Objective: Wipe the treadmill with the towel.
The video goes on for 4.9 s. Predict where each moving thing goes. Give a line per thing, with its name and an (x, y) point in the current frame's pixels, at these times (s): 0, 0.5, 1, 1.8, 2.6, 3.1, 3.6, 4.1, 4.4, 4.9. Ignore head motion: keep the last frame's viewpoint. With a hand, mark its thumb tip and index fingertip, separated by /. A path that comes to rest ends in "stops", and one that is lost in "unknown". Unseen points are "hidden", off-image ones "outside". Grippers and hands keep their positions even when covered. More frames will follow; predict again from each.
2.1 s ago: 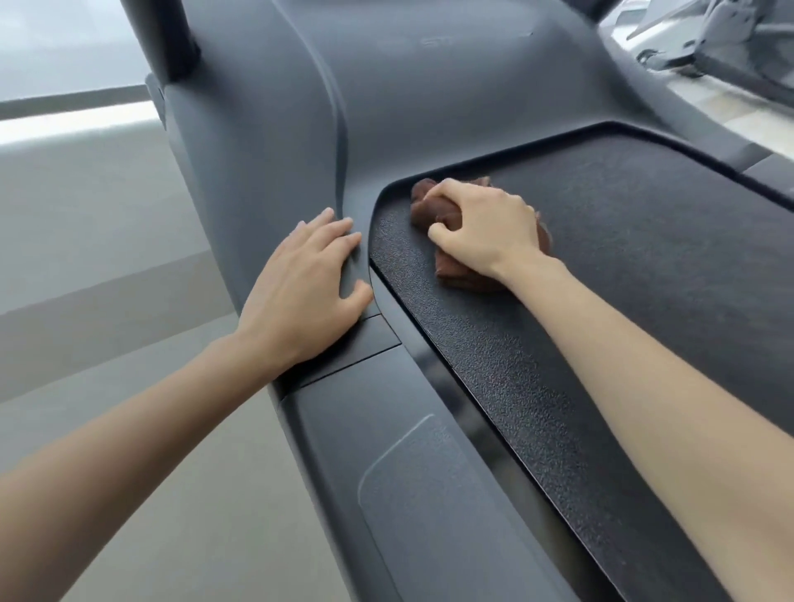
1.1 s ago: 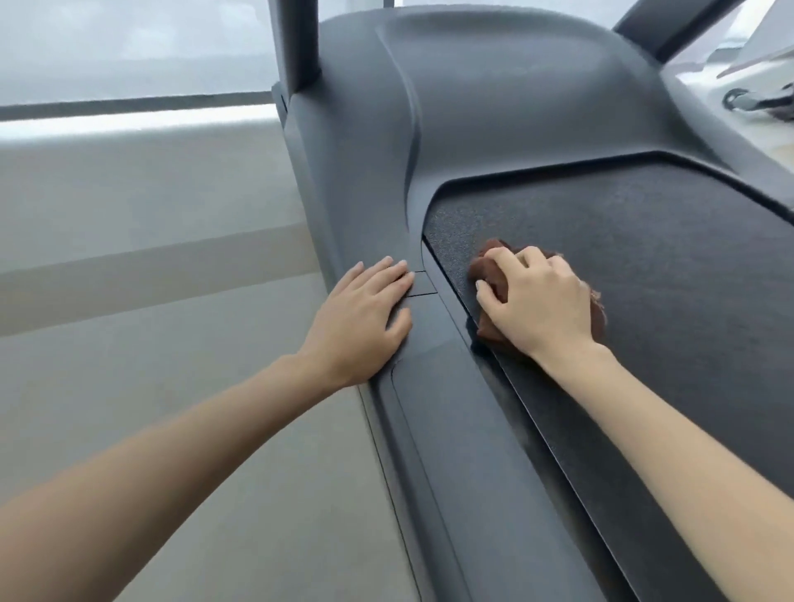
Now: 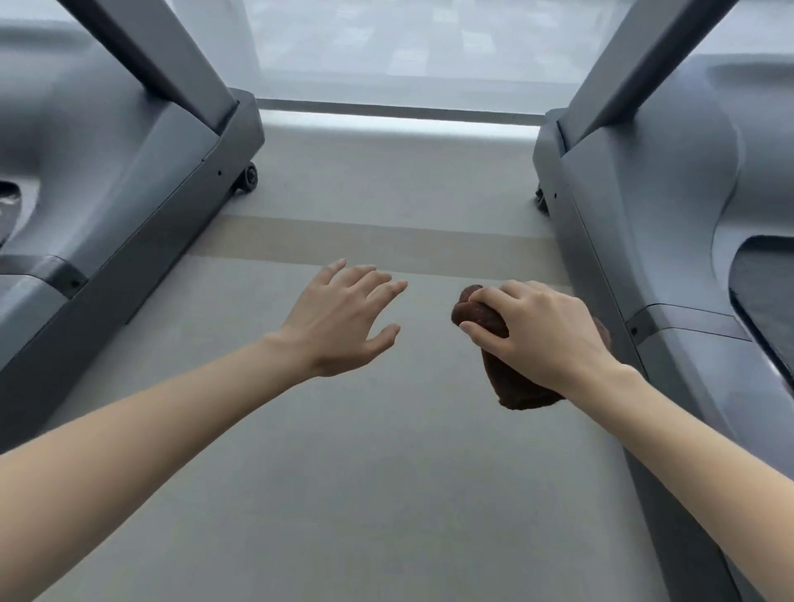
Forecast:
brown towel: (515, 350) (410, 300) (306, 228) outside outside outside (17, 180) outside outside outside
left hand: (395, 323)/(402, 277) (308, 281)/(320, 242) (247, 250)/(254, 209) outside outside outside outside outside outside outside
right hand: (463, 320)/(470, 300) (372, 271)/(390, 258) (261, 201)/(280, 186) outside outside outside outside outside outside outside

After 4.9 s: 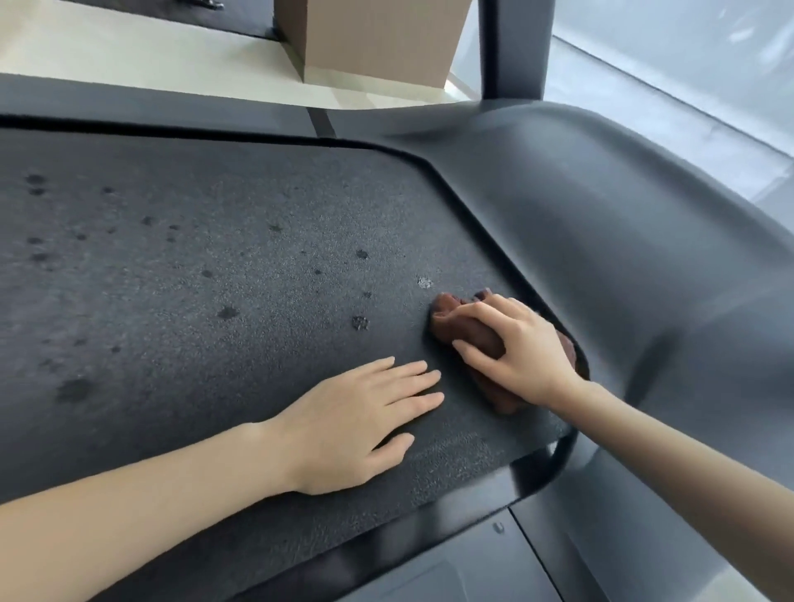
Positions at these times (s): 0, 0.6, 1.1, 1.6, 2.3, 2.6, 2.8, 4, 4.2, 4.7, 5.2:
brown towel: (491, 350) (411, 314) (469, 316) (504, 370) (462, 341) (405, 362) (420, 332) (375, 314) (416, 407) (428, 395) (496, 423)
left hand: (421, 431)/(454, 384) (378, 449)/(417, 402) (374, 450)/(412, 405) (374, 452)/(412, 407) (322, 486)/(310, 403) (316, 481)/(297, 400) (287, 457)/(276, 378) (284, 464)/(277, 389) (285, 461)/(278, 387) (290, 455)/(284, 370) (285, 461)/(282, 368)
right hand: (456, 344)/(453, 319) (374, 313)/(374, 287) (432, 302)/(441, 278) (468, 354)/(474, 331) (427, 324)/(432, 302) (366, 353)/(372, 327) (378, 313)/(388, 293) (339, 301)/(336, 262) (386, 405)/(372, 376) (396, 378)/(396, 353) (468, 404)/(457, 372)

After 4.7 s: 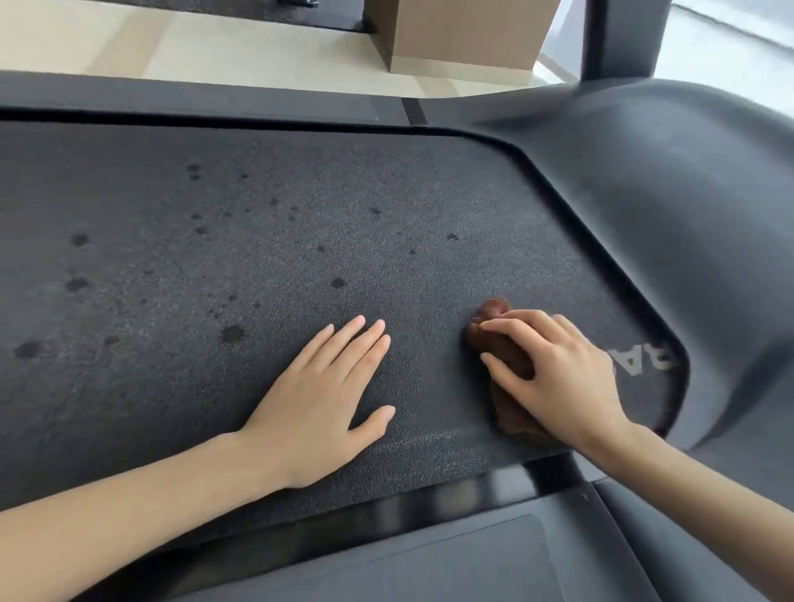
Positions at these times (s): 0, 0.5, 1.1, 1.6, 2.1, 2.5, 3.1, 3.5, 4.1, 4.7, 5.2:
brown towel: (516, 370) (585, 403) (487, 375) (428, 334) (361, 367) (330, 407) (323, 414) outside (380, 357) (465, 291) (464, 300)
left hand: (393, 405)/(386, 335) (391, 408)/(384, 333) (346, 416)/(352, 342) (136, 436)/(138, 358) (178, 415)/(180, 346) (177, 417)/(180, 348) (179, 416)/(181, 347) (179, 417)/(180, 347) (181, 415)/(181, 346) (159, 427)/(173, 360) (162, 420)/(177, 357)
right hand: (486, 351)/(487, 329) (556, 382)/(546, 352) (453, 344)/(456, 318) (391, 307)/(395, 278) (322, 352)/(315, 321) (291, 403)/(286, 368) (282, 404)/(280, 370) outside (333, 334)/(344, 303) (431, 260)/(450, 253) (431, 288)/(427, 257)

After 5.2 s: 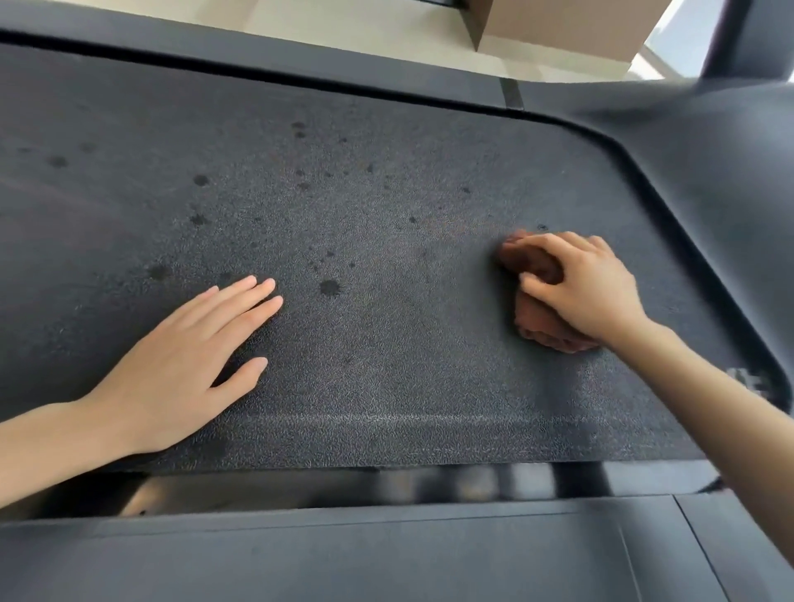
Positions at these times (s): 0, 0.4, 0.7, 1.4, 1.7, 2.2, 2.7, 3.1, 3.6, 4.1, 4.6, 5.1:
brown towel: (553, 292) (459, 272) (445, 276) (371, 270) (475, 285) (406, 284) (253, 329) (482, 348) (254, 377) (115, 346) (156, 300) (176, 261)
left hand: (273, 353)/(281, 301) (267, 354)/(282, 301) (265, 356)/(283, 302) (262, 348)/(283, 299) (259, 345)/(283, 297) (223, 379)/(250, 323) (100, 337)/(119, 274) (92, 337)/(116, 269) (95, 339)/(116, 271) outside/(22, 286) outside/(13, 302) outside
right hand: (522, 275)/(520, 244) (425, 249)/(428, 222) (418, 257)/(415, 224) (339, 257)/(329, 228) (449, 269)/(439, 251) (375, 279)/(362, 256) (203, 301)/(220, 274) (454, 305)/(488, 298) (227, 381)/(240, 322) (74, 344)/(86, 295) (116, 280)/(130, 244) (127, 235)/(152, 209)

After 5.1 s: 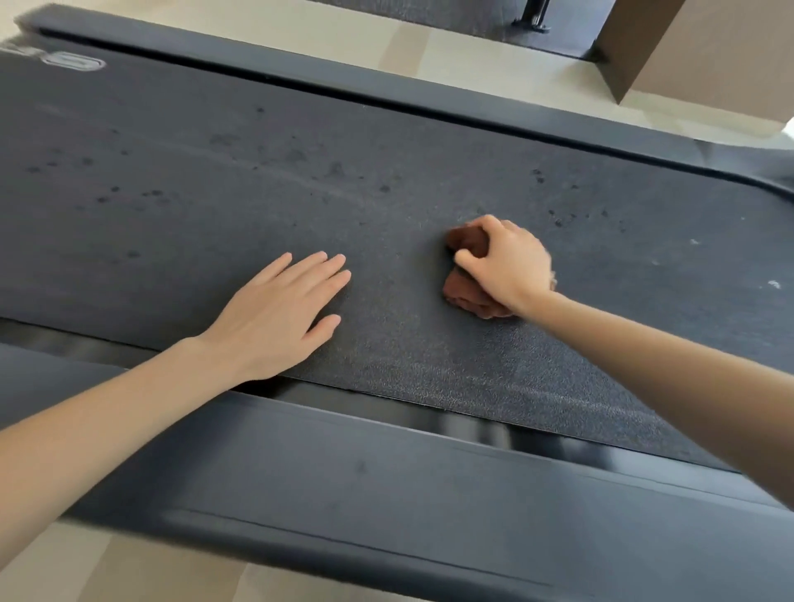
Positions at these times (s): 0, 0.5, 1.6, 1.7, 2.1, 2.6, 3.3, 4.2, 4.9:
brown towel: (484, 273) (409, 329) (337, 481) (289, 472) (267, 527) (330, 518) (366, 279) (384, 301) (358, 223)
left hand: (332, 317)/(341, 270) (227, 298)/(229, 256) (226, 295)/(228, 252) (226, 295)/(229, 253) (225, 294)/(227, 254) (225, 298)/(228, 256) (225, 299)/(229, 257) (224, 303)/(228, 259) (228, 294)/(231, 250)
right hand: (459, 250)/(469, 231) (385, 314)/(372, 290) (292, 484)/(279, 449) (237, 470)/(225, 435) (224, 548)/(194, 505) (294, 531)/(260, 496) (329, 253)/(337, 232) (345, 305)/(340, 266) (330, 206)/(339, 186)

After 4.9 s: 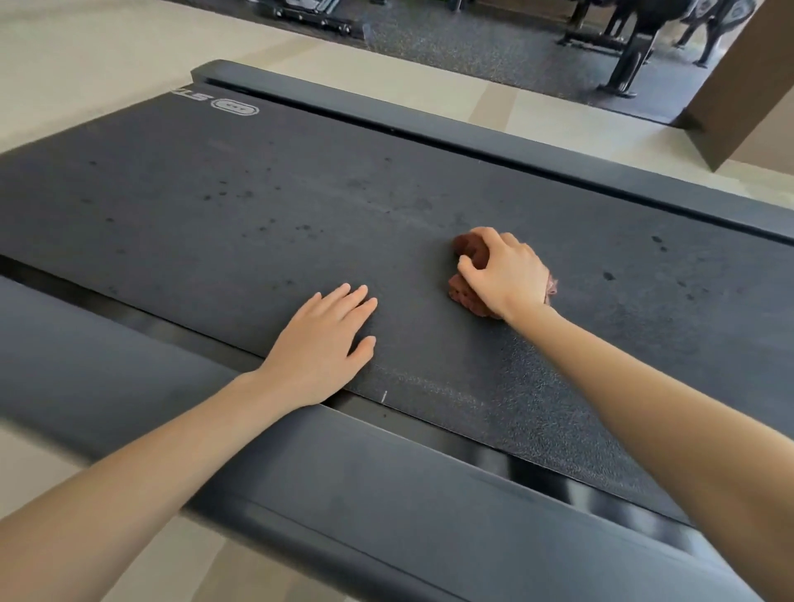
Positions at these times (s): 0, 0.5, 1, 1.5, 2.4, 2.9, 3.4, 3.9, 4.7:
brown towel: (486, 276) (479, 328) (433, 387) (411, 327) (377, 354) (343, 311) (300, 222) (276, 286) (293, 237)
left hand: (373, 332)/(375, 290) (372, 331)/(372, 290) (369, 330)/(370, 289) (305, 316)/(310, 280) (246, 319)/(243, 280) (241, 319)/(240, 280) (190, 309)/(202, 273) (149, 276)/(161, 247) (102, 274)/(122, 231)
right hand: (463, 257)/(471, 238) (454, 302)/(457, 278) (410, 378)/(413, 340) (370, 321)/(377, 283) (350, 343)/(342, 321) (305, 301)/(301, 281) (270, 201)/(276, 187) (235, 280)/(234, 264) (267, 214)/(286, 202)

